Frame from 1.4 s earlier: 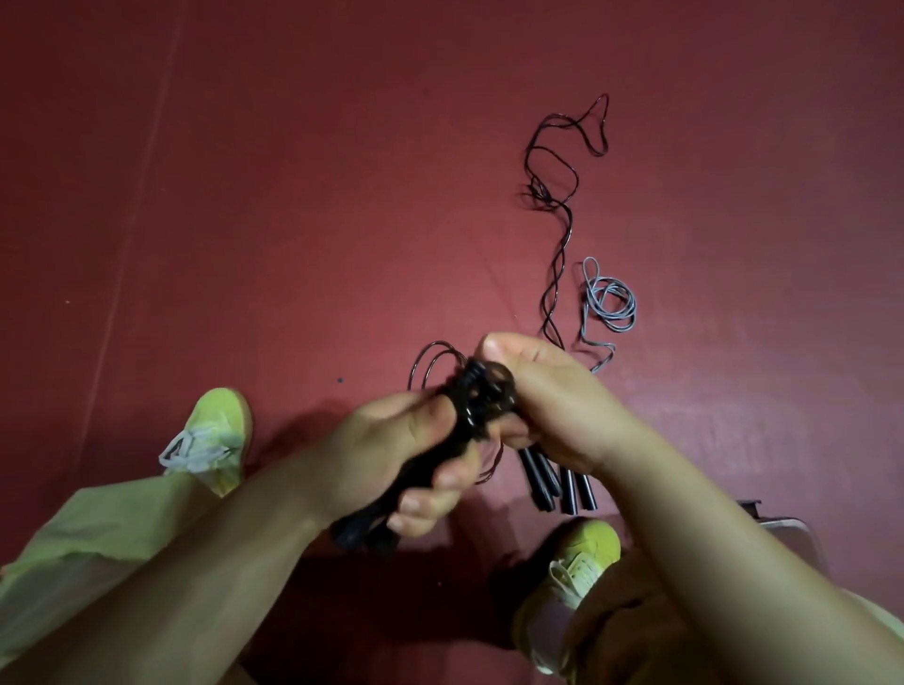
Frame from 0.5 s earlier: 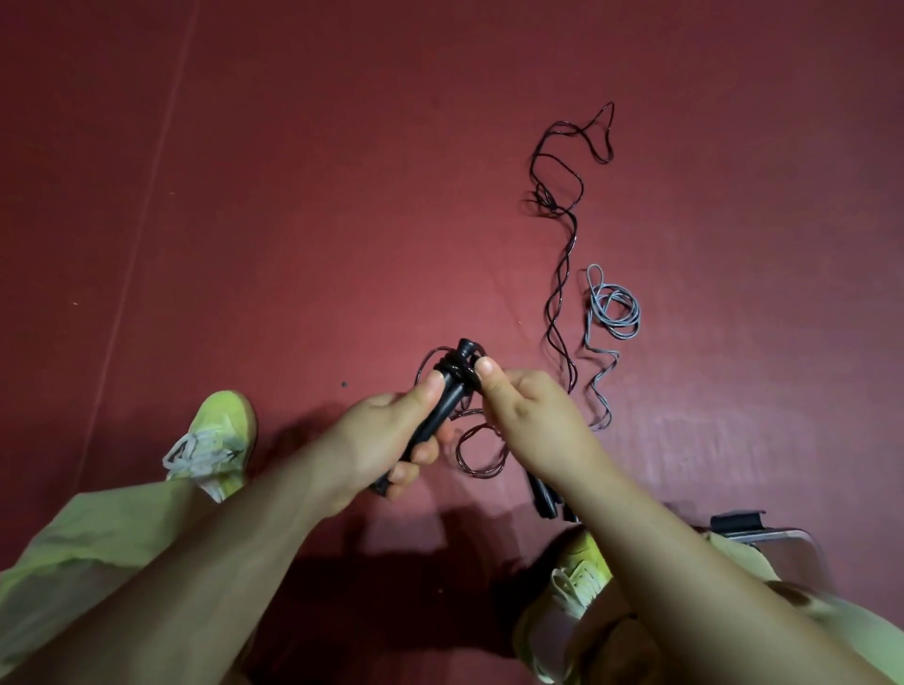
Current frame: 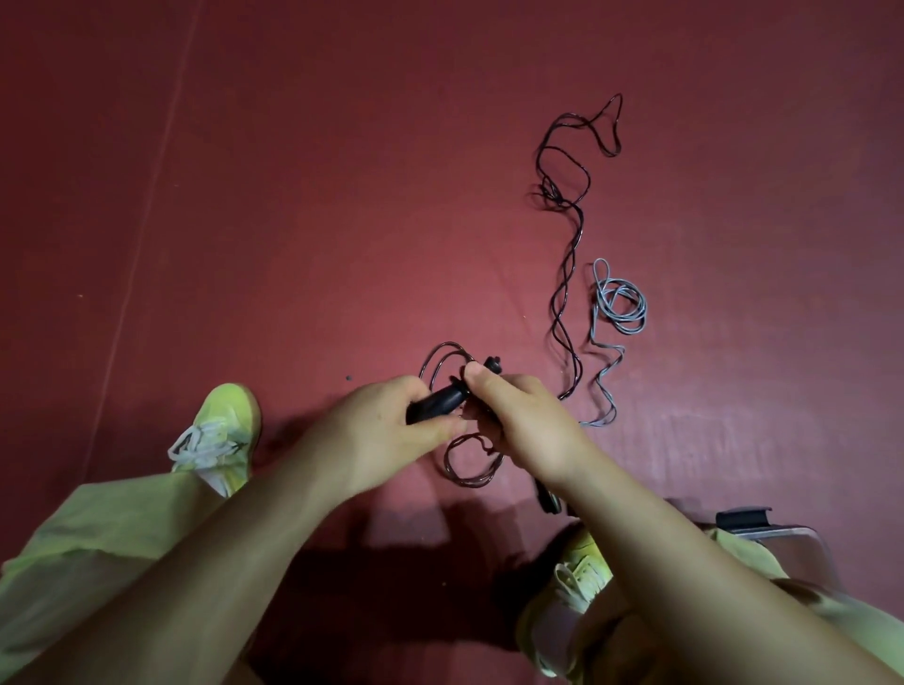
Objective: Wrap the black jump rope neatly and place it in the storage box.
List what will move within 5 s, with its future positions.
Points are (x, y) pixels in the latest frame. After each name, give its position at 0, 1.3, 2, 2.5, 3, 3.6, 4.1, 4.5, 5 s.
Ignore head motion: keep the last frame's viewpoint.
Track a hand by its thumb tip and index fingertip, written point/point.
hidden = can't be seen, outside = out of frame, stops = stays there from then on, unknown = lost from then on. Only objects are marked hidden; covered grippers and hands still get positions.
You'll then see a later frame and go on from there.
black jump rope: (453, 397) (459, 392) (480, 381) (455, 381) (456, 385) (483, 381) (456, 374) (437, 368) (456, 406)
left hand: (474, 420)/(423, 422) (460, 400)/(411, 413) (446, 371)/(457, 446) (438, 374)/(434, 437) (454, 411)/(419, 397) (450, 367)/(515, 456) (439, 366)/(455, 435) (420, 375)/(400, 412) (459, 422)/(423, 413)

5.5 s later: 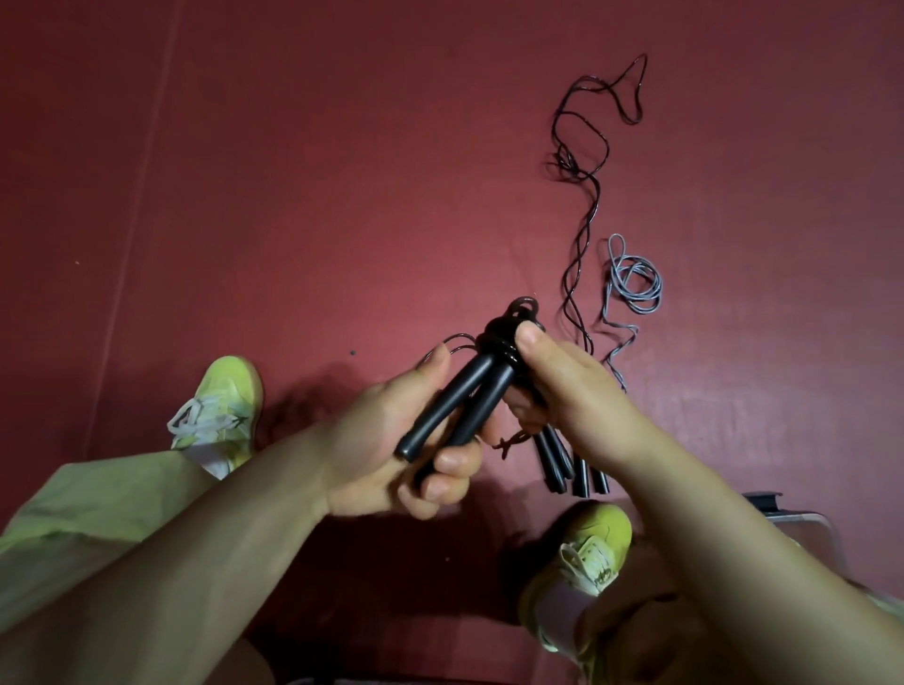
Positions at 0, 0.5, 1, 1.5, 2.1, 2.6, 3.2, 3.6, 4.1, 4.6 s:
black jump rope: (492, 367) (477, 365) (513, 386) (481, 370) (488, 379) (522, 387) (479, 366) (484, 378) (526, 383) (482, 375)
left hand: (461, 347)/(494, 445) (463, 372)/(434, 412) (502, 382)/(488, 435) (463, 347)/(490, 433) (483, 387)/(450, 392) (473, 345)/(566, 481) (459, 347)/(461, 429) (475, 380)/(442, 389) (489, 346)/(548, 480) (479, 350)/(492, 427)
right hand: (503, 327)/(520, 391) (478, 341)/(489, 397) (511, 347)/(525, 389) (501, 329)/(505, 401) (486, 328)/(491, 406) (520, 361)/(505, 407) (486, 330)/(507, 396) (475, 332)/(479, 393) (529, 360)/(496, 375) (497, 337)/(507, 412)

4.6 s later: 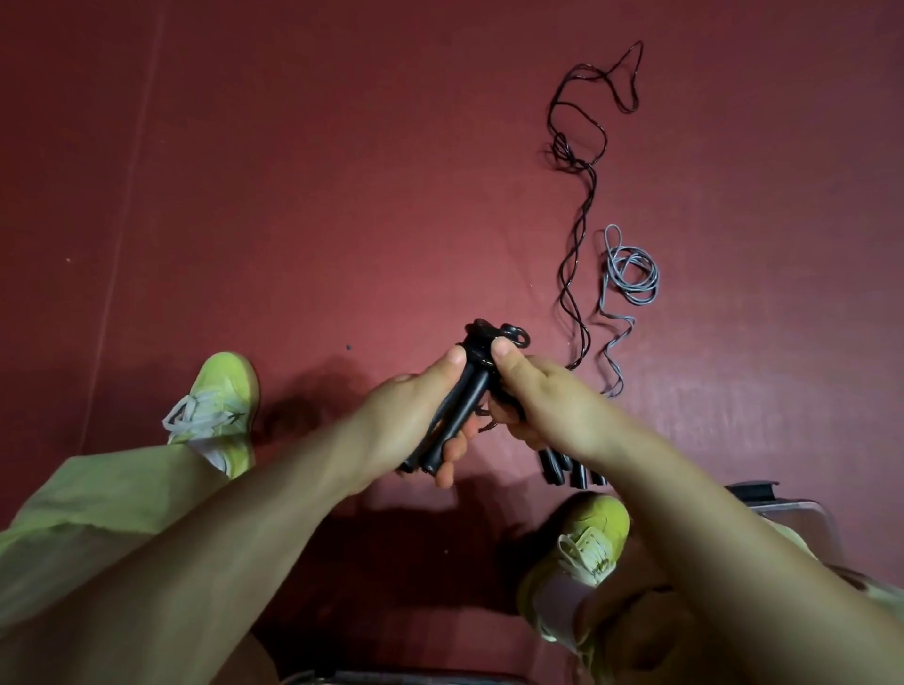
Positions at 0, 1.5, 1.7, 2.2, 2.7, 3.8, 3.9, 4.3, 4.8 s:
black jump rope: (476, 367) (488, 337) (479, 342) (477, 333) (491, 361) (481, 343) (481, 347) (478, 358) (506, 333)
left hand: (472, 342)/(486, 420) (457, 332)/(495, 423) (456, 336)/(481, 419) (455, 340)/(432, 387) (487, 404)/(432, 412) (465, 347)/(443, 394) (467, 350)/(434, 390) (492, 396)/(436, 392) (471, 338)/(507, 432)
right hand: (491, 330)/(501, 405) (501, 301)/(470, 384) (500, 314)/(504, 392) (493, 317)/(478, 398) (498, 341)/(500, 380) (487, 330)/(483, 404) (486, 330)/(477, 406) (479, 331)/(471, 395) (517, 318)/(474, 349)

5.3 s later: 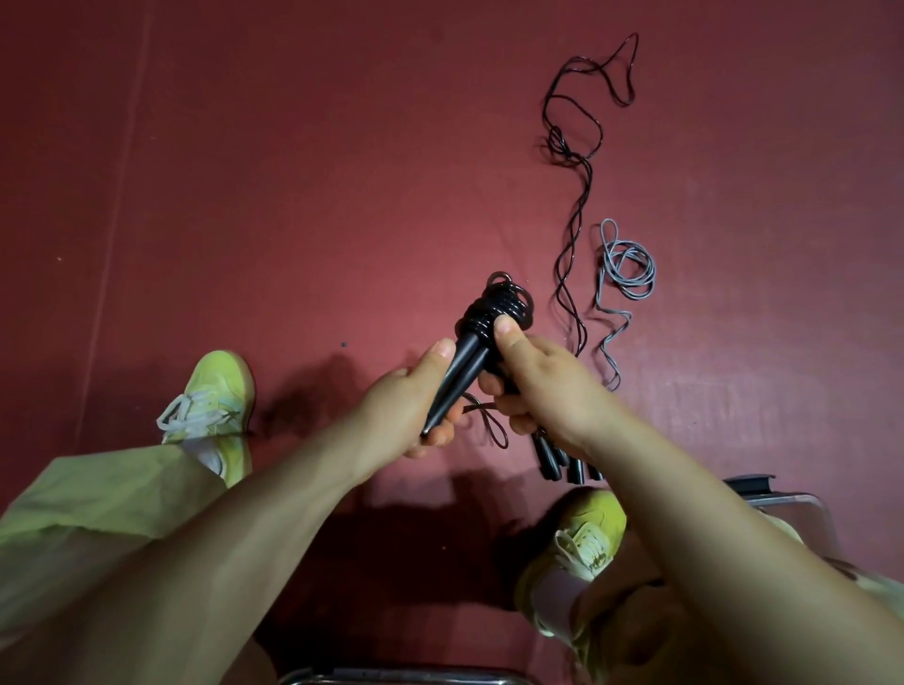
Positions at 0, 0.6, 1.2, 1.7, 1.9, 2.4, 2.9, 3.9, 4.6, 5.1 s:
black jump rope: (477, 332) (479, 363) (473, 347) (467, 339) (468, 357) (486, 350) (477, 338) (489, 334) (471, 338) (479, 343)
left hand: (451, 334)/(464, 405) (483, 403)/(433, 419) (448, 340)/(485, 420) (436, 344)/(431, 402) (451, 358)/(425, 389) (468, 354)/(498, 432) (452, 337)/(469, 405) (484, 383)/(469, 400) (438, 343)/(464, 416) (445, 357)/(434, 393)
right hand: (492, 315)/(481, 370) (476, 339)/(468, 393) (480, 330)/(463, 384) (476, 331)/(480, 389) (469, 332)/(465, 392) (478, 336)/(485, 376) (490, 323)/(498, 402) (483, 337)/(501, 372) (473, 338)/(502, 410) (450, 349)/(456, 405)

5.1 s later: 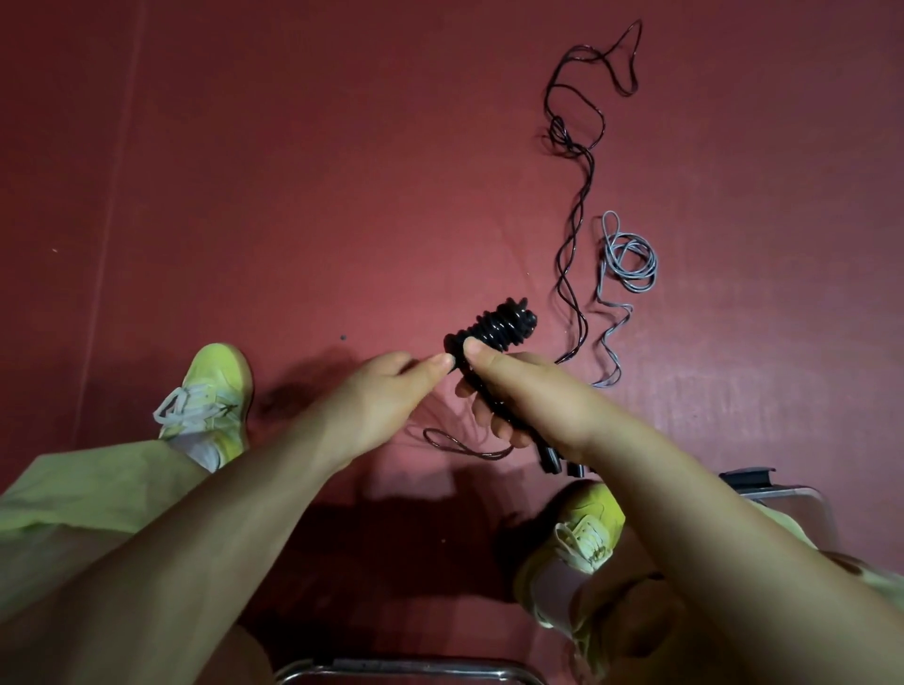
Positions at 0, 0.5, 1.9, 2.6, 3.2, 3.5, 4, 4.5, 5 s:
black jump rope: (480, 335) (490, 338) (469, 360) (472, 365) (463, 346) (455, 352) (460, 352) (461, 356) (459, 345)
left hand: (445, 349)/(434, 386) (481, 386)/(504, 434) (463, 379)/(423, 393) (436, 329)/(465, 448) (443, 327)/(452, 408) (429, 325)/(429, 408) (494, 399)/(465, 412) (438, 323)/(463, 427) (441, 339)/(440, 398)
right hand: (451, 341)/(456, 398) (471, 347)/(470, 389) (456, 321)/(455, 403) (443, 356)/(484, 418) (448, 344)/(497, 423) (463, 336)/(471, 422) (458, 331)/(491, 393) (477, 338)/(496, 399) (460, 351)/(483, 404)

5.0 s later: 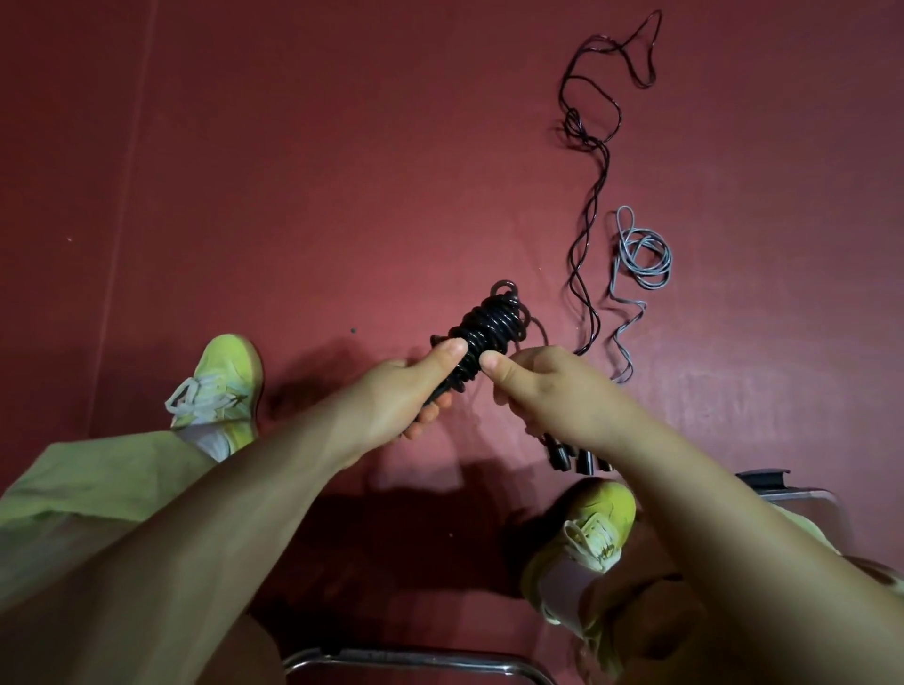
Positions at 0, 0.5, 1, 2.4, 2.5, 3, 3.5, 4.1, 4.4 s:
black jump rope: (475, 339) (464, 363) (498, 360) (504, 345) (503, 347) (523, 384) (504, 369) (481, 354) (485, 353)
left hand: (456, 333)/(455, 392) (474, 390)/(438, 385) (461, 321)/(496, 452) (501, 374)/(463, 373) (505, 383)/(458, 374) (506, 331)/(578, 448) (483, 320)/(513, 424) (456, 320)/(458, 404) (492, 357)/(458, 387)
right hand: (475, 345)/(498, 399) (467, 334)/(474, 387) (508, 344)/(501, 374) (513, 316)/(522, 369) (510, 311)/(523, 371) (548, 375)/(526, 393) (523, 337)/(551, 388) (496, 337)/(524, 400) (494, 329)/(498, 393)

